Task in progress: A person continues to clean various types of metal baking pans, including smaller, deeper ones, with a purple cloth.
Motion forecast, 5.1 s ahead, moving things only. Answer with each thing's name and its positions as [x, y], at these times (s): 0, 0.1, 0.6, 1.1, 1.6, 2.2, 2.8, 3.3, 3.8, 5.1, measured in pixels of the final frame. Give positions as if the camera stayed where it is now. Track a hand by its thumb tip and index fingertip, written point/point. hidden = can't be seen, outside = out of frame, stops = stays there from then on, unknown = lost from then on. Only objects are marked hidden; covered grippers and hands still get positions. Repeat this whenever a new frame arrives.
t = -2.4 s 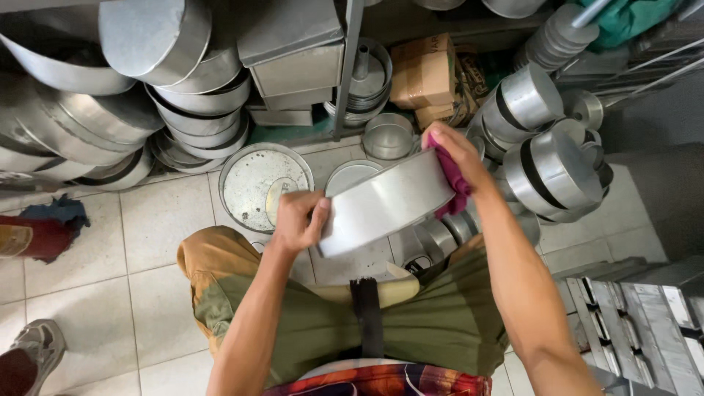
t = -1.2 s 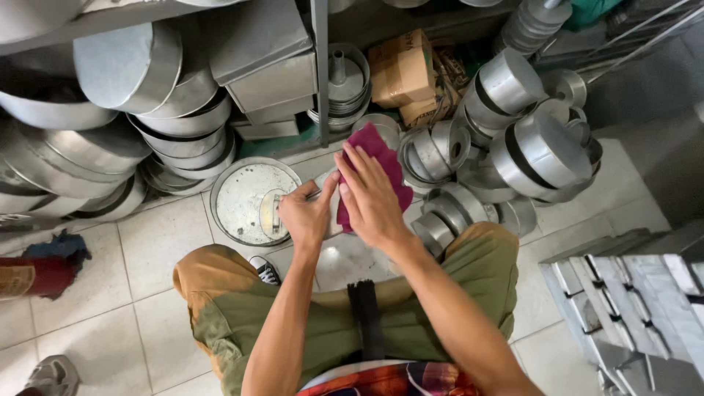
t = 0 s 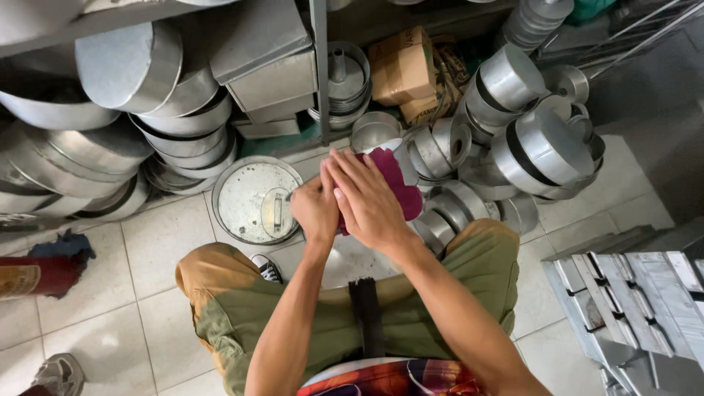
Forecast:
purple cloth: [394, 187] [388, 174] [426, 172] [402, 175] [384, 157] [418, 178] [439, 186] [391, 156] [379, 145] [347, 194]
deep round metal baking pan: [380, 176] [350, 195] [358, 189] [378, 186] [349, 187] [359, 182] [361, 171] [345, 175] [348, 186] [360, 185]
left hand: [335, 171]/[339, 197] [324, 171]/[329, 203] [278, 175]/[297, 192] [351, 183]/[350, 192] [333, 179]/[329, 199] [284, 184]/[297, 188] [279, 199]/[305, 188] [278, 204]/[302, 193] [279, 204]/[301, 201] [297, 201]/[310, 206]
right hand: [336, 196]/[326, 168] [340, 182]/[327, 159] [410, 138]/[400, 147] [350, 189]/[338, 161] [347, 181]/[347, 148] [431, 144]/[422, 142] [432, 168]/[415, 168] [410, 167]/[405, 144] [362, 145]/[363, 116] [305, 221]/[297, 189]

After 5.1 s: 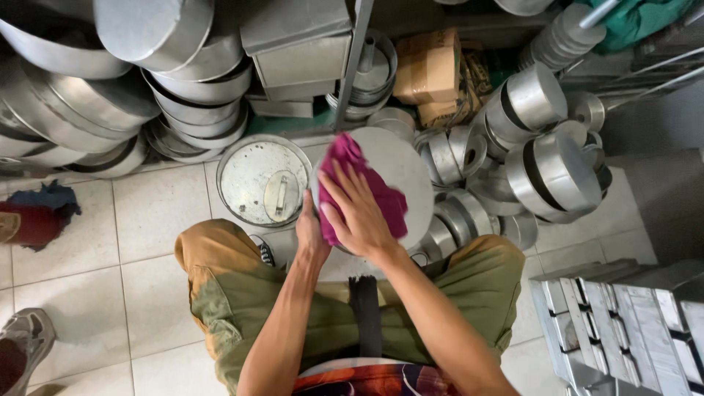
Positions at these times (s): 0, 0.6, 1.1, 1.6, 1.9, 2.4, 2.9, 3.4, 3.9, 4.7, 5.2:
purple cloth: [368, 192] [364, 178] [381, 186] [378, 169] [363, 156] [438, 176] [379, 187] [347, 172] [388, 169] [368, 205] [313, 200]
deep round metal baking pan: [380, 185] [347, 183] [353, 173] [355, 197] [350, 210] [368, 185] [336, 168] [353, 165] [327, 180] [334, 168] [272, 180]
left hand: [315, 192]/[324, 198] [301, 181]/[316, 205] [315, 192]/[334, 211] [352, 207]/[343, 229] [336, 203]/[337, 224] [294, 179]/[312, 202] [282, 198]/[297, 211] [293, 193]/[315, 193] [263, 198]/[284, 199] [250, 218]/[250, 219] [262, 226]/[247, 230]
right hand: [321, 213]/[317, 179] [350, 201]/[348, 171] [374, 196]/[378, 174] [371, 144]/[366, 135] [334, 194]/[330, 165] [439, 154]/[429, 156] [363, 209]/[377, 184] [306, 218]/[288, 200] [396, 165]/[395, 163] [321, 219]/[326, 215] [283, 233]/[278, 229]

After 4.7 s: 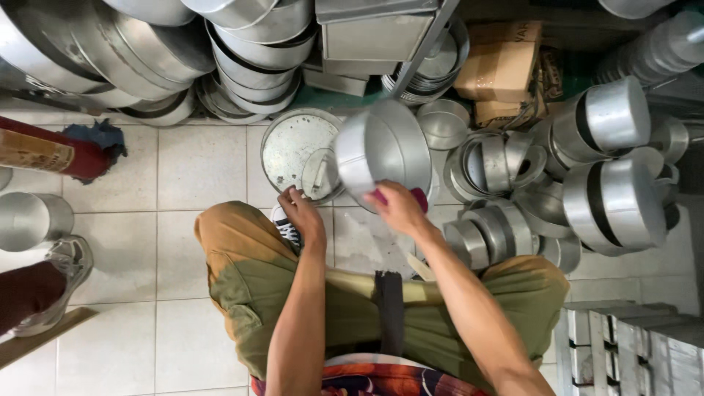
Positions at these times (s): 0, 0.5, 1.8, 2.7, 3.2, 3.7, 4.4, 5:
purple cloth: [411, 199] [352, 182] [443, 249] [435, 252] [429, 230] [414, 223] [383, 214] [353, 194]
deep round metal baking pan: [383, 154] [315, 154] [410, 195] [401, 197] [444, 166] [420, 157] [374, 152] [353, 139]
large speckled metal pot with a lid inside: [303, 155] [303, 155] [303, 155] [303, 155] [303, 155] [308, 153] [254, 153] [252, 152]
left hand: [289, 190]/[288, 190] [297, 199]/[282, 200] [349, 205]/[340, 216] [330, 207]/[328, 214] [368, 198]/[364, 194] [346, 170]/[349, 162] [294, 184]/[303, 168] [326, 206]/[329, 203]
right hand: [360, 204]/[365, 201] [317, 210]/[312, 205] [444, 220]/[454, 220] [435, 222]/[444, 221] [452, 212]/[452, 217] [435, 205]/[429, 210] [395, 187]/[403, 195] [369, 173]/[364, 182]

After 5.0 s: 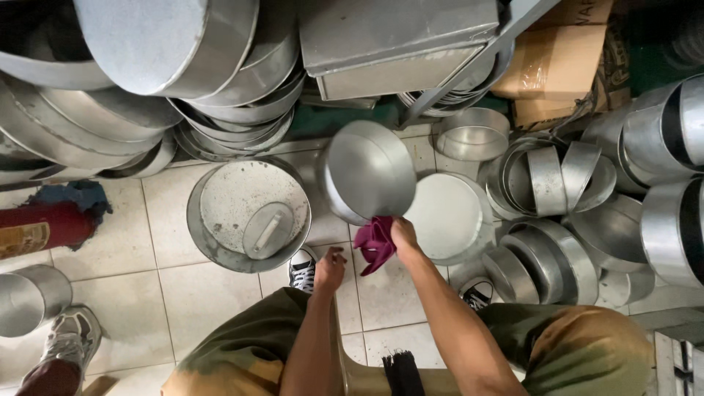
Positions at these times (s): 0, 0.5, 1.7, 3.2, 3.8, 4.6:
purple cloth: [375, 242] [372, 239] [547, 249] [530, 241] [568, 221] [640, 247]
deep round metal baking pan: [367, 174] [359, 178] [342, 170] [364, 188] [345, 176] [345, 176]
wide round metal baking pan: [445, 217] [445, 217] [445, 217] [445, 217] [445, 217] [620, 293]
left hand: [345, 256]/[347, 249] [367, 259]/[363, 254] [354, 226]/[353, 209] [389, 225]/[386, 219] [401, 226]/[386, 222] [453, 257]/[429, 219]
right hand: [392, 218]/[386, 222] [380, 216]/[390, 213] [554, 268]/[545, 239] [543, 255]/[532, 227] [575, 236]/[587, 205] [703, 260]/[691, 251]

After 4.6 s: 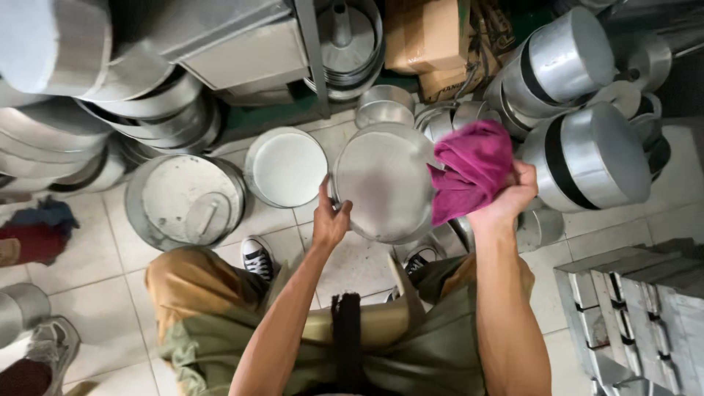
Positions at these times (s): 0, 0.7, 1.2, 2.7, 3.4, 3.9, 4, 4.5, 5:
purple cloth: [471, 168] [351, 177] [290, 225] [367, 199] [333, 240] [342, 237] [309, 267] [414, 157] [329, 241]
wide round metal baking pan: [387, 183] [352, 217] [320, 217] [357, 168] [355, 172] [350, 172] [351, 175] [336, 196] [333, 179]
left hand: [346, 210]/[325, 183] [283, 257]/[253, 209] [255, 254]/[219, 205] [293, 230]/[251, 173] [305, 228]/[266, 179] [306, 227]/[269, 181] [303, 225]/[266, 180] [286, 228]/[273, 170] [288, 226]/[256, 165]
right hand: [513, 168]/[507, 163] [332, 204]/[336, 169] [287, 263]/[273, 253] [355, 223]/[346, 209] [325, 243]/[317, 228] [326, 239]/[322, 226] [315, 248]/[305, 231] [385, 198]/[390, 177] [327, 245]/[322, 229]

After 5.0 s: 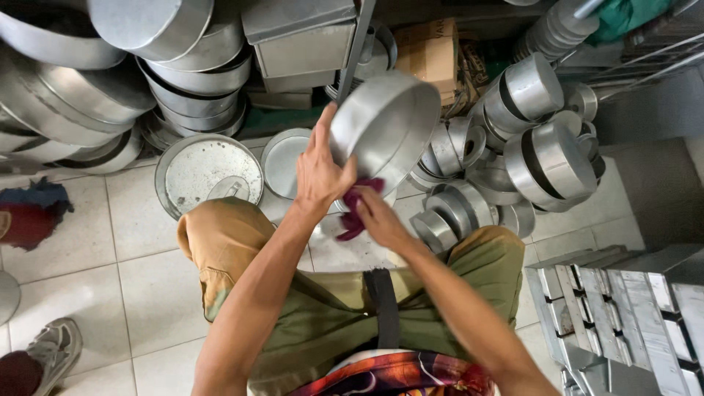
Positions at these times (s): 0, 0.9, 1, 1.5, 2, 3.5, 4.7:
purple cloth: [359, 206] [406, 162] [384, 182] [408, 167] [434, 135] [366, 178] [337, 183]
wide round metal baking pan: [385, 134] [361, 148] [356, 142] [380, 110] [378, 113] [382, 113] [381, 121]
left hand: [351, 166]/[336, 111] [323, 152]/[322, 104] [321, 151]/[312, 96] [326, 129]/[288, 109] [307, 140]/[305, 136] [319, 150]/[312, 142] [303, 122]/[305, 130]
right hand: [359, 207]/[352, 197] [381, 194]/[389, 179] [359, 218]/[369, 200] [401, 196]/[385, 189] [419, 184]/[409, 177] [360, 215]/[349, 184] [326, 218]/[310, 165]

